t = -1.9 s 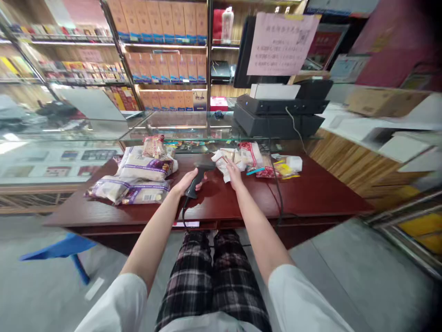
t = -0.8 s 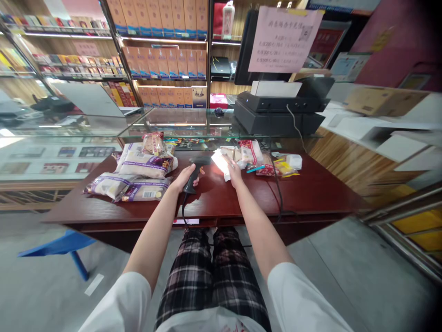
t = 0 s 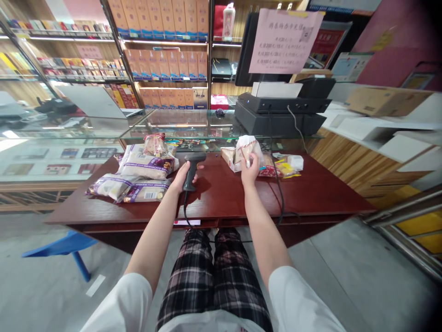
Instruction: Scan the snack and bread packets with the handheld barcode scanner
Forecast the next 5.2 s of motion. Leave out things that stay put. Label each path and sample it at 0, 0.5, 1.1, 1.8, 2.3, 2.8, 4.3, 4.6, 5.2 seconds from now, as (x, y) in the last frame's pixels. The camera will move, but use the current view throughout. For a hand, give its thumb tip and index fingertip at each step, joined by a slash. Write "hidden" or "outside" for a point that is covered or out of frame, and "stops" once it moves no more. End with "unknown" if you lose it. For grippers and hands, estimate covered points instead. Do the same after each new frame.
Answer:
black handheld barcode scanner: (192, 168) (189, 167) (191, 165) (189, 162) (147, 152) (142, 159) (184, 162) (185, 163) (190, 165)
white-edged sandwich bread packet: (247, 150) (239, 153) (241, 153) (249, 159) (244, 159) stops
small white packet with brown snack: hidden hidden hidden hidden hidden (167, 156) (217, 152) (219, 150) (215, 154)
left hand: (190, 161)/(198, 163) (192, 163)/(194, 163) (192, 163)/(194, 163) (191, 159)/(190, 159) (144, 147)/(150, 153) (140, 155)/(147, 160) (183, 158)/(189, 163) (185, 158)/(191, 164) (189, 160)/(197, 166)
right hand: (244, 159)/(247, 153) (240, 161)/(238, 151) (223, 159)/(229, 144) (231, 159)/(239, 145) (184, 160)/(182, 155) (170, 168)/(172, 162) (227, 154)/(218, 155) (222, 156)/(217, 155) (223, 157)/(219, 158)

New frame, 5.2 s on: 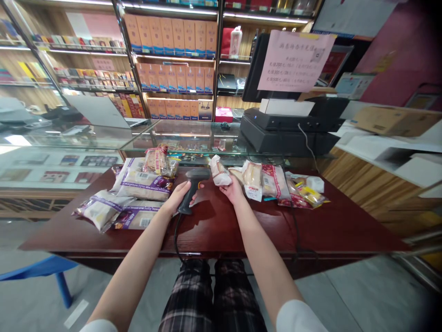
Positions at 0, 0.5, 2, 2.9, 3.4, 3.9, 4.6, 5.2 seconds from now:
black handheld barcode scanner: (193, 186) (191, 185) (157, 166) (175, 159) (178, 164) (183, 170) (191, 174) (192, 174)
red-trimmed bread packet: (156, 160) (156, 160) (156, 160) (202, 170) (231, 160) (229, 158) (225, 162) (228, 156)
left hand: (192, 182)/(201, 187) (192, 182)/(199, 186) (159, 163)/(160, 167) (178, 155)/(182, 157) (179, 160)/(186, 164) (187, 164)/(194, 169) (194, 173)/(200, 176) (195, 172)/(199, 174)
right hand: (228, 175)/(224, 175) (228, 176)/(225, 176) (201, 183)/(200, 175) (205, 176)/(211, 169) (237, 168)/(224, 167) (242, 165)/(226, 164) (233, 170)/(225, 169) unknown

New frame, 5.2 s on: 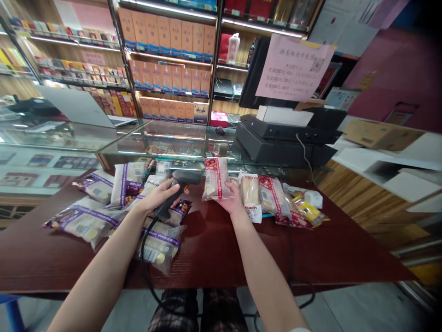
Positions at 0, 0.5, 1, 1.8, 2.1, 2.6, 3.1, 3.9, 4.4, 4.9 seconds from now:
black handheld barcode scanner: (178, 187) (172, 182) (167, 182) (168, 182) (169, 182) (167, 182) (168, 182) (150, 173) (164, 179) (177, 186)
small white packet with brown snack: (212, 193) (212, 193) (212, 193) (212, 193) (212, 193) (212, 193) (233, 186) stops
red-trimmed bread packet: (221, 173) (227, 167) (220, 178) (236, 210) (236, 228) (227, 234) stops
small yellow snack packet: (182, 182) (182, 182) (182, 182) (182, 182) (182, 182) (182, 182) (182, 182) (177, 180) (214, 171) (207, 174)
left hand: (181, 186)/(186, 187) (176, 178)/(182, 184) (172, 175)/(175, 182) (171, 176)/(174, 185) (171, 176)/(174, 184) (172, 177)/(174, 184) (171, 176)/(175, 183) (149, 166)/(160, 172) (164, 174)/(175, 178) (180, 186)/(187, 190)

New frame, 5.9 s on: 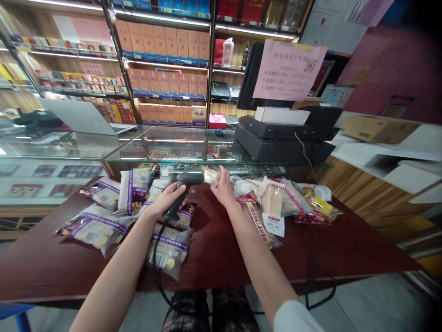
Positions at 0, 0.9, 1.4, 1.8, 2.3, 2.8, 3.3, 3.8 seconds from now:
black handheld barcode scanner: (183, 188) (159, 180) (143, 175) (157, 179) (176, 184) (180, 186) (182, 188) (174, 184)
small yellow snack packet: (212, 176) (237, 179) (252, 180) (252, 180) (252, 180) (252, 180) (252, 180) hidden
purple-trimmed bread packet: (182, 215) (182, 215) (182, 215) (186, 190) (212, 180) (213, 182) (213, 181) (251, 165)
left hand: (188, 186)/(191, 189) (163, 173)/(168, 177) (143, 169)/(152, 170) unknown
right hand: (215, 184)/(219, 165) (243, 181)/(243, 175) (189, 205)/(189, 190) (199, 196)/(200, 183) (223, 187)/(223, 178) (221, 189)/(222, 179) (220, 189)/(222, 179) (252, 177)/(260, 172)

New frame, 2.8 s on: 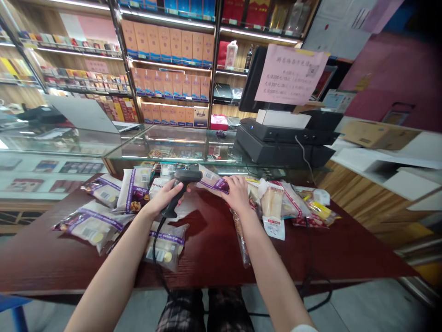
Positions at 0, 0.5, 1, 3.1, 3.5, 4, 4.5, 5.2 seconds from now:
black handheld barcode scanner: (181, 184) (183, 187) (175, 182) (178, 181) (183, 189) (191, 195) (193, 198) (194, 198)
purple-trimmed bread packet: (213, 182) (213, 181) (252, 166) (257, 185) stops
purple-trimmed bread packet: (164, 245) (164, 245) (164, 245) (204, 187) (220, 180) stops
left hand: (185, 183)/(187, 188) (187, 184)/(188, 187) (179, 177)/(182, 180) (178, 175)/(186, 180) (184, 183)/(190, 185) (196, 192)/(198, 195) (197, 196)/(201, 198) (199, 197)/(201, 200)
right hand: (221, 189)/(222, 179) (220, 189)/(222, 179) (252, 179)/(260, 174) (213, 193)/(218, 185) (223, 179)/(230, 182) (234, 182)/(238, 180) (233, 180)/(237, 174) (233, 179)/(235, 177)

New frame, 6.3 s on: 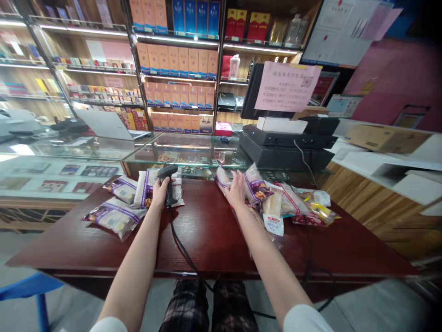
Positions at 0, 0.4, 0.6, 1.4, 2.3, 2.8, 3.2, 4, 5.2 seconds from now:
black handheld barcode scanner: (168, 182) (168, 183) (180, 183) (177, 182) (186, 188) (178, 182) (163, 177) (139, 180) (156, 182)
purple-trimmed bread packet: (224, 181) (232, 186) (232, 187) stops
purple-trimmed bread packet: (146, 188) (146, 188) (146, 188) (146, 188) (146, 188) (146, 188) (146, 188) (158, 188) (170, 193)
small clear-and-white snack packet: (177, 192) (177, 192) (194, 191) (209, 179) (210, 180) (210, 179) (210, 179) (190, 184) (190, 184)
small teal-edged snack packet: hidden hidden hidden hidden (176, 180) (176, 180) (176, 180) (176, 180) (195, 184)
left hand: (171, 177)/(171, 179) (168, 178)/(171, 181) (181, 178)/(184, 180) (182, 181)/(180, 181) (187, 184)/(191, 191) (181, 179)/(181, 182) (163, 172)/(163, 176) (138, 171)/(146, 179) (158, 174)/(163, 179)
right hand: (229, 187)/(228, 175) (225, 190)/(221, 186) (222, 186)/(218, 181) (210, 191)/(215, 181) (213, 192)/(214, 180) (214, 192)/(213, 180) (213, 193)/(217, 182) (204, 192)/(205, 178) (196, 190)/(197, 179)

